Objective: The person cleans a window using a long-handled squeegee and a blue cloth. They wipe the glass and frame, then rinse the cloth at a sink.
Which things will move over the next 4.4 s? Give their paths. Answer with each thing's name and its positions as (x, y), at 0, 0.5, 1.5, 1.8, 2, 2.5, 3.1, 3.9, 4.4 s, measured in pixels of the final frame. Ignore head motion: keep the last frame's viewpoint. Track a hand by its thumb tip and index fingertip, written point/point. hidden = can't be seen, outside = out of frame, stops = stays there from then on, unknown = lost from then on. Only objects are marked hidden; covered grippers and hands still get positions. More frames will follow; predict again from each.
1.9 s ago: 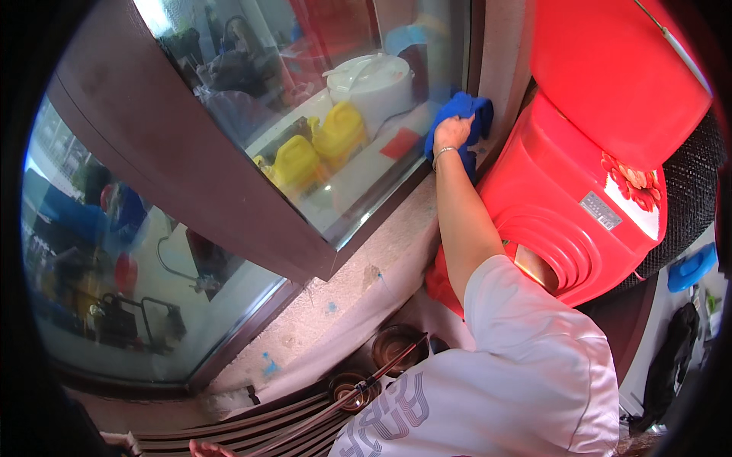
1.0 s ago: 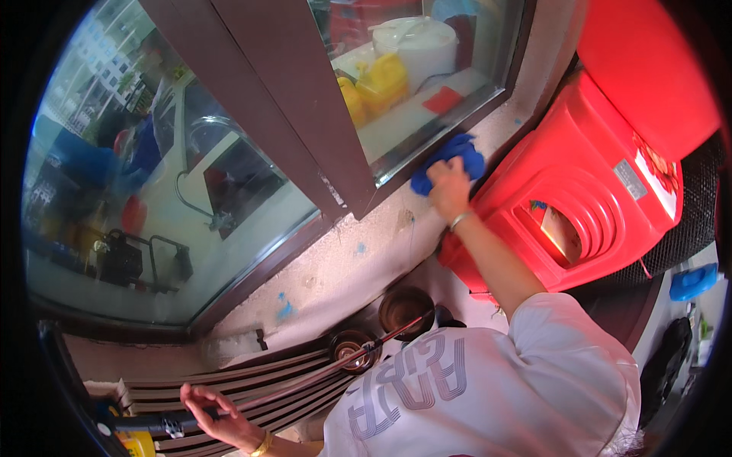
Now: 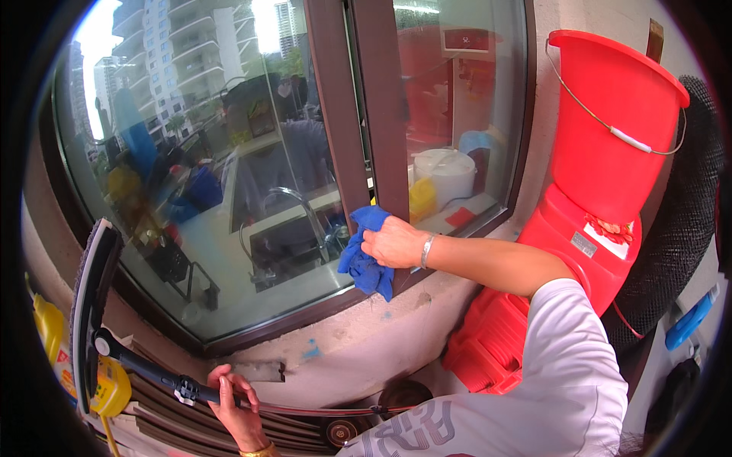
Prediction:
blue cloth: (366, 254) (368, 256) (423, 289) (445, 299) (450, 303) (444, 307) (470, 321) (411, 258) (475, 198)
long-handled squeegee: (234, 401) (236, 374) (222, 372) (224, 375) (223, 376) (222, 377) (223, 376) (226, 374) (267, 373)
brown-framed window sash: (446, 120) (447, 121) (488, 150) (502, 165) (509, 169) (509, 171) (525, 194) (518, 205) (518, 205)
left hand: (217, 376)/(224, 366) (218, 341)/(220, 336) (213, 346)/(209, 337) (214, 348)/(208, 337) (215, 353)/(207, 339) (208, 348)/(201, 339) (213, 350)/(205, 340) (216, 358)/(211, 343) (219, 364)/(209, 342)
right hand: (376, 255)/(375, 251) (376, 257)/(376, 250) (440, 300)/(434, 294) (462, 317)/(449, 306) (466, 320)/(455, 309) (461, 320)/(453, 314) (486, 336)/(476, 323) (441, 250)/(441, 226) (494, 181)/(497, 172)

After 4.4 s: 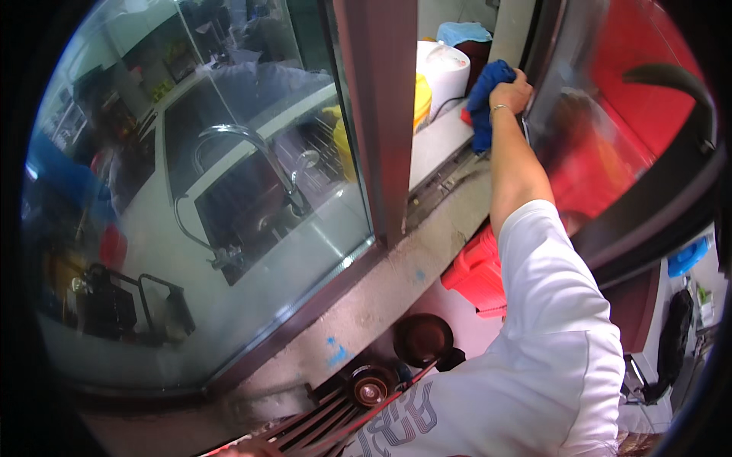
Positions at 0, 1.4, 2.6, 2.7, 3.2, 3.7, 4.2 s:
blue cloth: (486, 98) (454, 132) (618, 366) (608, 351) (583, 325) (590, 313) (566, 323)
long-handled squeegee: (320, 446) (284, 450) (628, 305) (610, 300) (606, 292) (616, 288) (594, 293)
small red scraper card: (465, 115) (427, 129) hidden hidden (580, 320) (586, 304) (560, 313)
left hand: outside/(223, 448) outside/(231, 441) (678, 330)/(683, 306) (659, 319)/(667, 291) (588, 332)/(592, 313) (499, 348)/(505, 334) (468, 364)/(466, 354)
right hand: (512, 81)/(513, 70) (459, 126)/(471, 117) (620, 346)/(622, 341) (615, 325)/(616, 324) (595, 300)/(596, 303) (605, 290)/(604, 292) (578, 299)/(575, 308)

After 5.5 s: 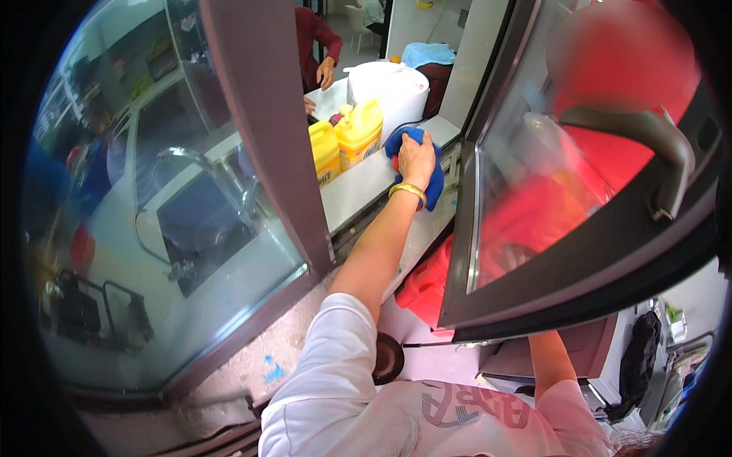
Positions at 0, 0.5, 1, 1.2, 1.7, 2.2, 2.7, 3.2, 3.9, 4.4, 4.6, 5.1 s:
blue cloth: (416, 162) (411, 162) (416, 165) (413, 166) (439, 148) (441, 143) (444, 147) (427, 176) (438, 158) (437, 158) (432, 171) (450, 168)
brown-framed window sash: (572, 171) (572, 171) (575, 187) (570, 182) (580, 178) stops
small red scraper card: (396, 163) (393, 172) (399, 173) (394, 172) (422, 149) (425, 141) (424, 142) (390, 163) (415, 149) (418, 146) (414, 159) (427, 151)
left hand: (425, 133)/(413, 135) (424, 146)/(410, 144) (435, 160)/(421, 155) (430, 166)/(423, 158) (456, 157)/(456, 149) (459, 144)/(455, 140) (459, 149)/(456, 145) (440, 151)/(436, 149) (452, 156)/(449, 154) (454, 159)/(451, 158) (450, 176)/(449, 175) (469, 151)/(468, 150)
right hand: (502, 275)/(509, 252) (507, 338)/(523, 305) (487, 335)/(496, 317) (492, 339)/(500, 319) (503, 295)/(524, 261) (499, 294)/(522, 260) (498, 295)/(522, 263) (499, 294)/(522, 260) stops

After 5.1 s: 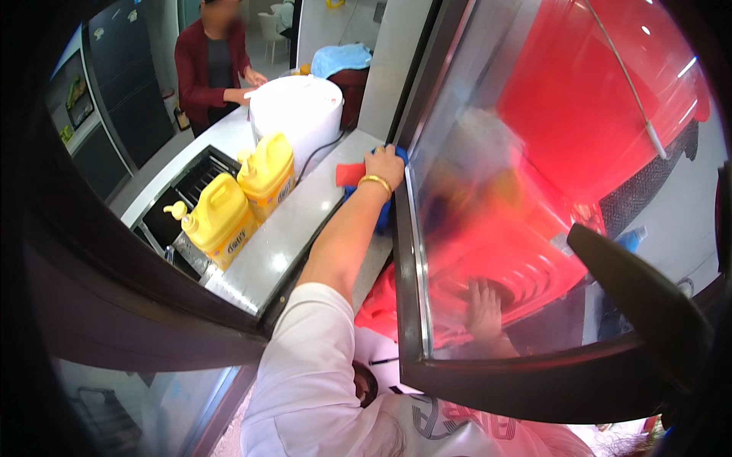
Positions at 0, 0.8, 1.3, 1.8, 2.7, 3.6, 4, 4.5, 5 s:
blue cloth: (377, 189) (376, 342) (340, 213) (345, 207) (367, 187) (369, 179) (367, 178) (349, 202) (355, 185)
small red scraper card: (349, 175) (334, 341) (323, 195) (322, 200) (343, 176) (348, 174) (344, 172) (331, 198) (346, 181)
left hand: (396, 166)/(395, 165) (400, 327)/(394, 327) (365, 190)/(359, 183) (367, 178)/(362, 173) (383, 160)/(378, 157) (383, 159)/(381, 155) (383, 161)/(383, 154) (370, 185)/(364, 181) (385, 168)/(381, 154)

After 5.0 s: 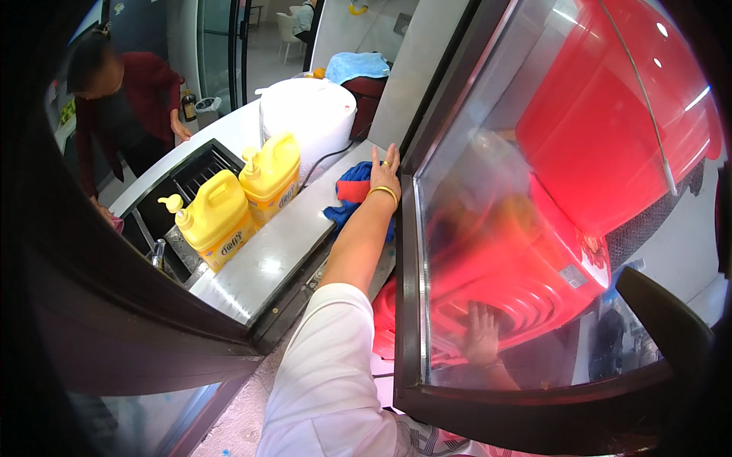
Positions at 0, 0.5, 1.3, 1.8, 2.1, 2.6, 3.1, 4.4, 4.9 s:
blue cloth: (361, 197) (354, 207) (353, 224) (351, 221) (329, 249) (338, 238) (313, 266) (340, 248) (340, 265)
small red scraper card: (352, 191) (335, 193) (340, 215) (347, 211) (316, 250) (326, 227) (285, 281) (317, 251) (325, 283)
left hand: (394, 181)/(391, 167) (383, 185)/(382, 182) (388, 208)/(389, 208) (388, 197)/(385, 195) (361, 228)/(357, 226) (373, 206)/(368, 197) (341, 245)/(336, 241) (366, 226)/(362, 226) (342, 235)/(338, 236)

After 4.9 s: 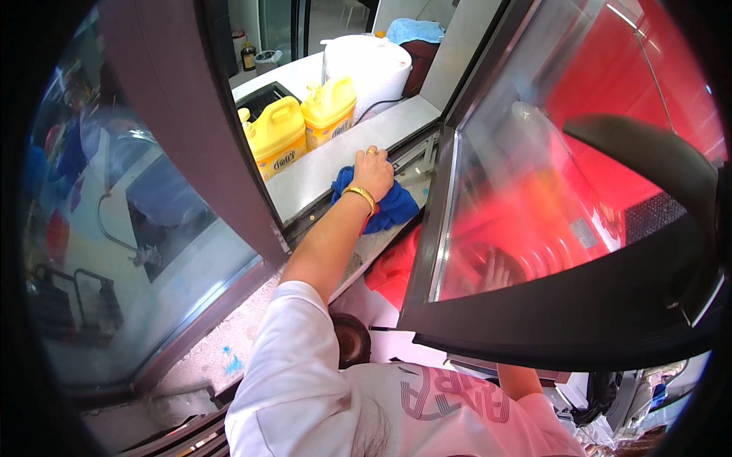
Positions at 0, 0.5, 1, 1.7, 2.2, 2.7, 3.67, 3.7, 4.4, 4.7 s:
blue cloth: (377, 199) (374, 205) (372, 191) (351, 217) (339, 216) (336, 223) (332, 262) (334, 247) (322, 225) (314, 216)
small red scraper card: (361, 210) (363, 242) (351, 197) hidden hidden (333, 272) hidden hidden (377, 244) (358, 236)
left hand: (384, 171)/(380, 172) (360, 184)/(355, 180) (395, 183)/(394, 172) (343, 219)/(340, 215) (329, 226)/(319, 215) (319, 220)/(314, 215) (261, 322)/(246, 306) (265, 321)/(250, 304) (282, 328)/(261, 304) (282, 327)/(263, 304)

